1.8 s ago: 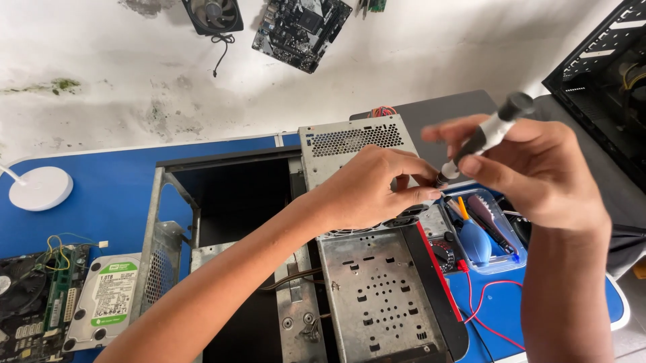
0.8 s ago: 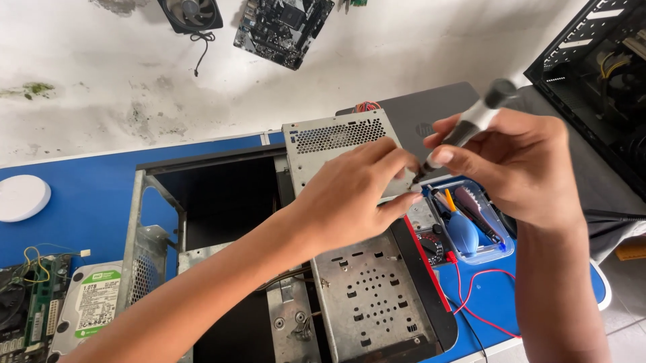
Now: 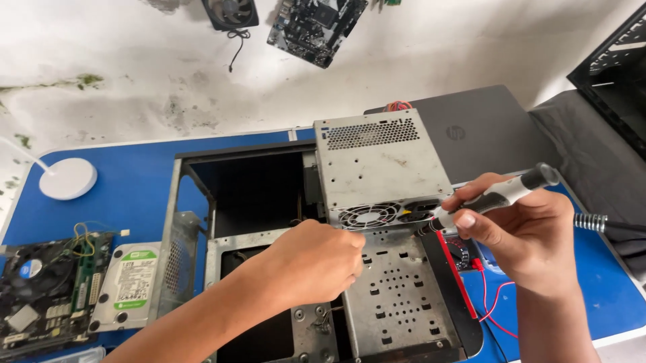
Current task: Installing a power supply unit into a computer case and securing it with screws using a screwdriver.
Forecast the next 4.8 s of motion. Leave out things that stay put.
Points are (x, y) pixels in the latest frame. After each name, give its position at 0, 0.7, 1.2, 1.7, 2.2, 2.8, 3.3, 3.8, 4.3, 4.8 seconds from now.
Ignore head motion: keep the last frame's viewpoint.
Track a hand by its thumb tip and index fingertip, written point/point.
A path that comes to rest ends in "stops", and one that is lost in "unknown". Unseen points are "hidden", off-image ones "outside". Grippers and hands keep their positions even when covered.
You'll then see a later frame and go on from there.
black and white screwdriver: (487, 202) (472, 220) (496, 220) (498, 231) (496, 212) (493, 214) (491, 210) (487, 210) (423, 151) (378, 137)
small metal screw: hidden (382, 248) (382, 237) (376, 228) (371, 224) (370, 225) (369, 222) (366, 223) (347, 201) (328, 198)
left hand: (349, 264)/(328, 281) (370, 259)/(379, 257) (375, 245)/(373, 235) (369, 236)/(370, 226) (364, 233)/(365, 223) (362, 229)/(368, 222) (360, 229)/(368, 221) (359, 226)/(368, 220) (345, 206)/(355, 191) (327, 199)/(329, 200)
right hand: (460, 219)/(465, 206) (450, 232)/(455, 213) (477, 226)/(484, 207) (464, 246)/(465, 211) (482, 228)/(481, 184) (472, 233)/(467, 187) (478, 228)/(473, 176) (474, 231)/(468, 178) (395, 171)/(392, 143) (360, 156)/(355, 130)

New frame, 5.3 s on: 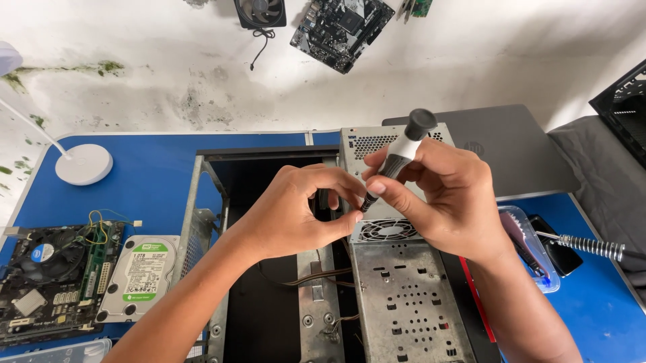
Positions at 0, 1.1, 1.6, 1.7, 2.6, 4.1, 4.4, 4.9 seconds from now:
left hand: (362, 216)/(366, 205) (373, 222)/(370, 213) (368, 213)/(373, 214) (372, 217)/(375, 216) (374, 221)/(375, 208) (382, 226)/(378, 197) (373, 219)/(381, 193) (384, 218)/(378, 191)
right hand: (374, 189)/(373, 169) (372, 198)/(398, 177) (385, 183)/(381, 162) (380, 191)/(391, 163) (384, 190)/(367, 159) (374, 201)/(380, 167) (393, 195)/(372, 162) (377, 196)/(380, 170)

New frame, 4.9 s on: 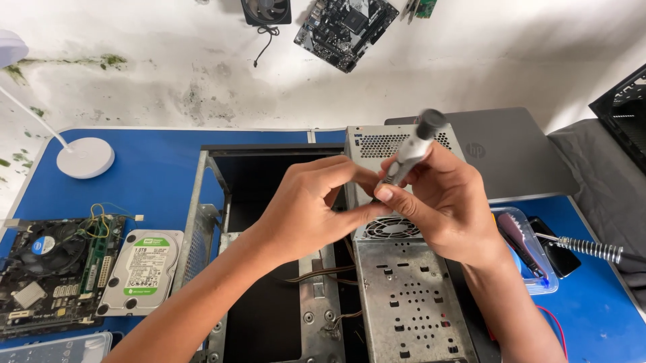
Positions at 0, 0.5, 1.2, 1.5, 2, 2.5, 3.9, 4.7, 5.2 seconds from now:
black and white screwdriver: (409, 157) (411, 170) (415, 177) (427, 173) (394, 177) (463, 139) (483, 129) (506, 153) (512, 165)
left hand: (392, 214)/(386, 188) (379, 211)/(388, 198) (387, 217)/(397, 195) (384, 215)/(401, 204) (364, 227)/(371, 208) (368, 273)/(348, 268) (377, 279)/(368, 285) (369, 200)/(366, 185) (369, 196)/(369, 174)
right hand: (384, 193)/(387, 167) (384, 208)/(383, 185) (391, 206)/(395, 195) (390, 204)/(405, 193) (390, 202)/(373, 180) (457, 157)/(443, 134) (478, 141)/(463, 124) (504, 159)/(495, 144) (498, 168)/(500, 154)

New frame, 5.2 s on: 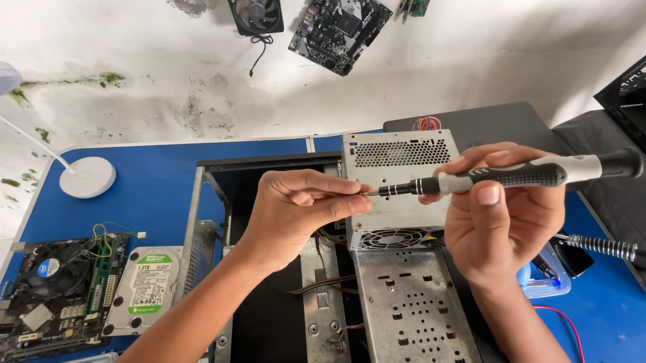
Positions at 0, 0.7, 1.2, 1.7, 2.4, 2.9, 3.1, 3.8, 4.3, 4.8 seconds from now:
black and white screwdriver: (505, 177) (408, 45) (368, 61) (374, 64) (372, 80) (359, 70) (358, 78) (359, 68) (364, 71) (373, 83)
small metal screw: (363, 194) (371, 127) (354, 133) (354, 134) hidden hidden hidden hidden hidden hidden
left hand: (360, 212)/(358, 190) (378, 136)/(380, 112) (359, 136)/(356, 118) (354, 134)/(355, 121) (358, 131)/(359, 126) (352, 128)/(361, 126) (360, 134)/(357, 131) (352, 123)/(363, 123) (358, 126)/(366, 121) (362, 129)/(359, 122)
right hand: (490, 182)/(492, 166) (393, 62)/(413, 70) (358, 72)/(385, 79) (366, 75)/(390, 81) (348, 97)/(391, 94) (360, 93)/(343, 82) (348, 104)/(368, 97) (351, 93)/(357, 87) (363, 87)/(340, 79) (342, 100)/(364, 91)

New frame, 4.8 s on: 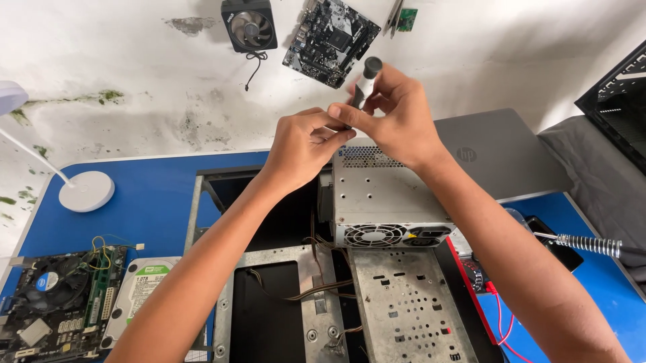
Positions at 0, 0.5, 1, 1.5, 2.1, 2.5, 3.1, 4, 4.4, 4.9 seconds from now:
black and white screwdriver: (361, 93) (368, 91) (352, 76) (356, 87) (367, 96) (343, 81) (336, 81) (363, 85) (354, 84) (368, 91)
left hand: (353, 136)/(350, 129) (356, 133)/(352, 107) (346, 126)/(348, 114) (353, 129)/(348, 126) (359, 129)/(358, 100) (343, 120)/(353, 122) (345, 122)/(336, 122) (350, 129)/(351, 118) (345, 128)/(352, 119) (351, 132)/(351, 125)
right hand: (333, 109)/(353, 100) (332, 105)/(368, 106) (352, 95)/(346, 82) (340, 106)/(337, 81) (331, 109)/(363, 105) (340, 98)/(356, 115) (349, 94)/(331, 74) (350, 97)/(339, 77) (337, 98)/(370, 118) (336, 102)/(354, 98)

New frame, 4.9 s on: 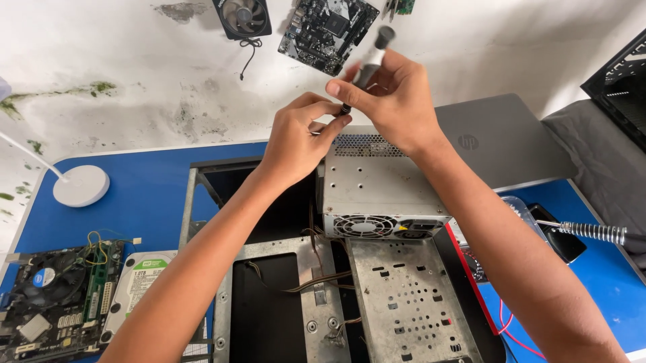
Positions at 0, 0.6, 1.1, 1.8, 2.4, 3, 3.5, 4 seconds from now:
black and white screwdriver: (364, 75) (356, 70) (340, 69) (349, 69) (350, 70) (344, 72) (359, 79) (340, 67)
left hand: (347, 119)/(347, 111) (346, 120)/(343, 117) (340, 118)/(348, 119) (345, 118)/(345, 115) (341, 119)/(349, 116) (338, 119)/(347, 122) (349, 123)/(347, 117) (344, 116)/(341, 128)
right hand: (330, 87)/(349, 82) (332, 88)/(373, 75) (337, 87)/(345, 79) (341, 82)/(328, 69) (342, 84)/(330, 70) (329, 88)/(357, 93) (339, 89)/(333, 60) (340, 82)/(332, 77)

